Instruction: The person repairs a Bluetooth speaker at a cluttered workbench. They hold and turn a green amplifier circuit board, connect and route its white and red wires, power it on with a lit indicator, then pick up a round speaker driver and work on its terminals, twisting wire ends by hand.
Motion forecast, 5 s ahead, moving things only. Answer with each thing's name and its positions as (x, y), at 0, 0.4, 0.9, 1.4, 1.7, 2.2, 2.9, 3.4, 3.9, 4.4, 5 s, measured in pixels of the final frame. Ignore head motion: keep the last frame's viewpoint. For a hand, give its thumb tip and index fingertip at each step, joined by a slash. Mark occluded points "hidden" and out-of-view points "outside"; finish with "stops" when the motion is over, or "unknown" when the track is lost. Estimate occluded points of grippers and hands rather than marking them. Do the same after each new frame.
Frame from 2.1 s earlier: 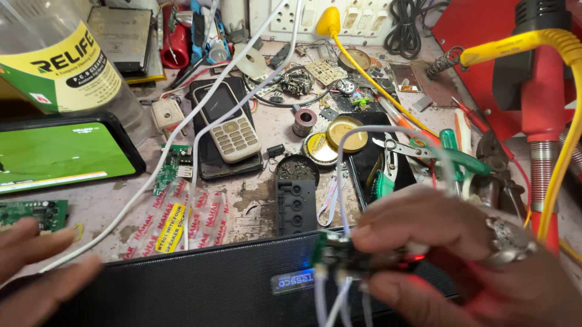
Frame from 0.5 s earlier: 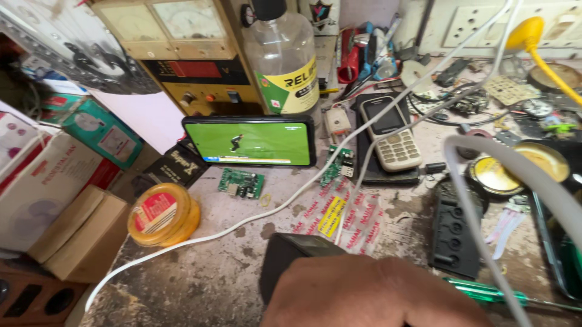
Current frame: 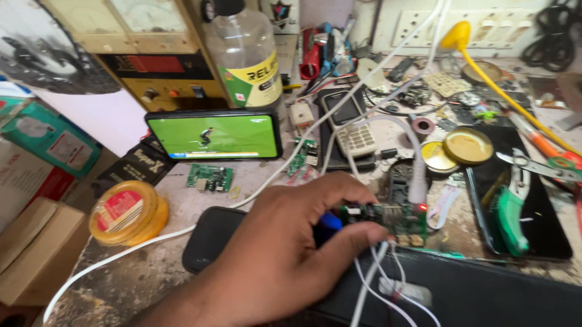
green circuit board with wires: (382, 221) (385, 207) (435, 203) (428, 205) (434, 206) (434, 205) (435, 206) (434, 207) (431, 204) (428, 201) (440, 199)
white charging cable: (382, 118) (383, 114) (448, 116) (426, 116) (429, 109) (442, 101) (449, 100) (450, 100) (442, 104) (446, 101) (452, 104)
left hand: (376, 238)/(368, 212) (371, 224)/(369, 194) (421, 200)/(412, 189) (409, 210)/(428, 182) (416, 215)/(438, 180) (423, 250)/(449, 176) (428, 254)/(448, 180) (430, 253)/(451, 180) (433, 250)/(443, 183) (438, 250)/(441, 177) (457, 250)/(443, 185)

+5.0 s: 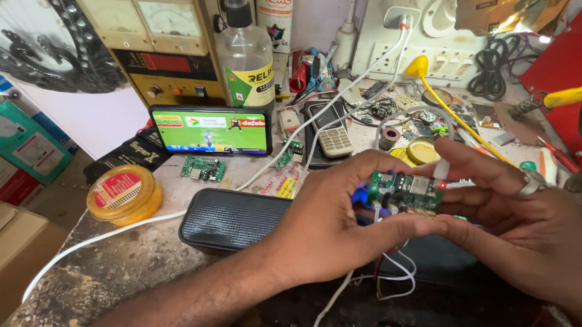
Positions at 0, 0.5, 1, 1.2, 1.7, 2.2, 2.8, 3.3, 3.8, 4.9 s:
green circuit board with wires: (406, 193) (400, 193) (406, 190) (407, 197) (412, 197) (393, 210) (391, 222) (388, 220) (386, 222) (370, 227)
white charging cable: (414, 110) (413, 108) (410, 107) (417, 114) (423, 113) (418, 123) (417, 131) (416, 130) (424, 134) (389, 149)
left hand: (418, 228)/(407, 176) (412, 216)/(407, 183) (391, 200)/(401, 178) (392, 209)/(404, 186) (386, 183)/(405, 188) (406, 233)/(406, 202) (405, 242)/(411, 218) (402, 243)/(404, 219) (411, 243)/(407, 224) (398, 245)/(395, 233)
right hand: (440, 222)/(439, 145) (437, 226)/(438, 153) (438, 218)/(441, 152) (453, 190)/(451, 158) (457, 180)/(471, 191) (447, 202)/(445, 189) (443, 210)/(436, 190) (438, 209)/(429, 197) (439, 211)/(432, 204) (446, 187)/(438, 179)

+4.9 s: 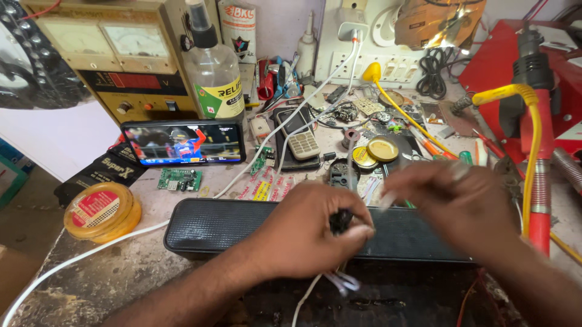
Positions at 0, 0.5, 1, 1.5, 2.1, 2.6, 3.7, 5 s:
green circuit board with wires: (342, 221) (377, 211) (382, 215) (382, 217) (372, 230) (372, 233) (366, 237) (362, 218)
long black Bluetooth speaker: (327, 232) (327, 232) (327, 232) (327, 232) (320, 227) (354, 261) (350, 265) (350, 265)
white charging cable: (353, 150) (310, 131) (307, 150) (316, 222) (225, 177) (220, 201) (252, 199) (207, 201)
long white cable: (236, 179) (236, 179) (236, 179) (236, 179) (236, 179) (205, 202) (220, 192) (223, 192)
left hand: (367, 234)/(364, 224) (354, 201)/(376, 197) (361, 192)/(369, 164) (323, 263)/(329, 183) (165, 221)/(191, 192) (115, 221)/(144, 196) (211, 199)/(203, 211) (358, 205)/(345, 197)
right hand: (404, 179)/(397, 172) (328, 137)/(320, 127) (408, 198)/(403, 187) (394, 198)/(387, 186) (379, 260)/(378, 196) (415, 270)/(382, 202) (372, 220)/(364, 209) outside

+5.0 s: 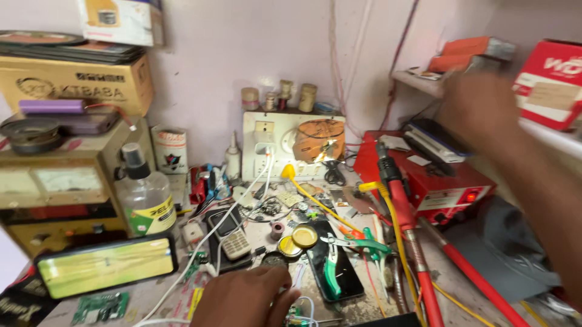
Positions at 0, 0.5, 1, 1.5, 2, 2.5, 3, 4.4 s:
roll of black electrical tape: hidden hidden hidden (287, 244) (290, 245) (289, 249) (289, 252) (302, 245)
left hand: (297, 293)/(284, 286) (298, 295)/(285, 291) (282, 262)/(279, 243) (294, 252)/(294, 235) (285, 258)/(285, 233) (295, 268)/(288, 246) (309, 285)/(299, 255) (294, 267)/(289, 239)

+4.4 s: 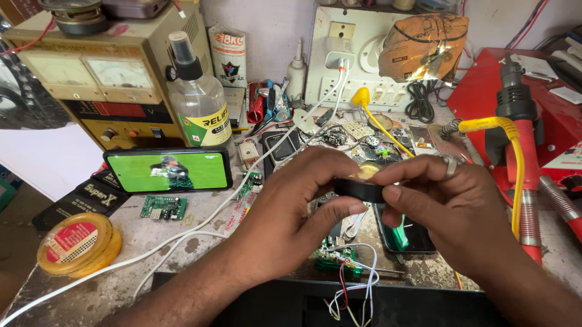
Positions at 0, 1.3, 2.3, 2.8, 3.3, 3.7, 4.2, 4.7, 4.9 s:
roll of black electrical tape: (363, 183) (354, 191) (351, 186) (356, 191) (356, 190) (353, 190) (346, 181) (359, 182) (363, 180)
left hand: (352, 206)/(350, 175) (359, 221)/(361, 189) (364, 217)/(360, 184) (368, 224)/(363, 189) (367, 224)/(361, 188) (367, 224)/(359, 190) (361, 212)/(357, 182) (355, 227)/(376, 192) (362, 223)/(381, 188)
right hand: (391, 199)/(382, 182) (384, 197)/(386, 182) (386, 196)/(402, 186) (387, 191)/(404, 197) (386, 192)/(405, 189) (383, 194)/(407, 196) (384, 196)/(417, 165) (389, 199)/(432, 179) (397, 193)/(425, 167)

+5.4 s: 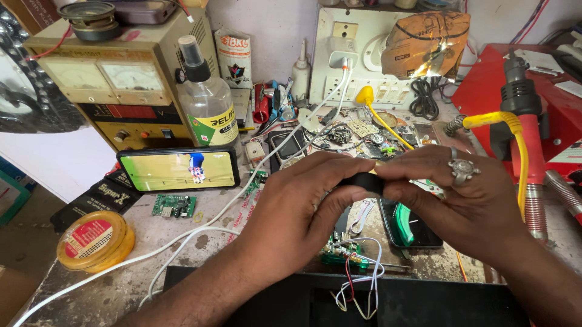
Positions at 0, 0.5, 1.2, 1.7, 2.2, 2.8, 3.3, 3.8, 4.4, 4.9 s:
roll of black electrical tape: (366, 183) (367, 207) (359, 208) (345, 206) (348, 211) (362, 218) (362, 212) (361, 233) (316, 203) (296, 190)
small strip of black tape: hidden hidden hidden hidden hidden hidden hidden (389, 196) (466, 118) (384, 173)
left hand: (359, 195)/(367, 160) (361, 190)/(372, 175) (397, 240)/(384, 164) (375, 212)/(363, 185) (372, 223)/(363, 191) (391, 218)/(385, 197) (378, 210)/(370, 213) (378, 232)/(368, 236) (404, 233)/(384, 233) (297, 212)/(300, 193)
right hand: (391, 194)/(384, 170) (393, 192)/(401, 186) (388, 200)/(391, 194) (390, 199)/(391, 185) (385, 209)/(393, 193) (401, 200)/(417, 195) (399, 179)/(411, 178) (405, 181)/(415, 178) (472, 97)/(484, 98) (398, 173)/(402, 168)

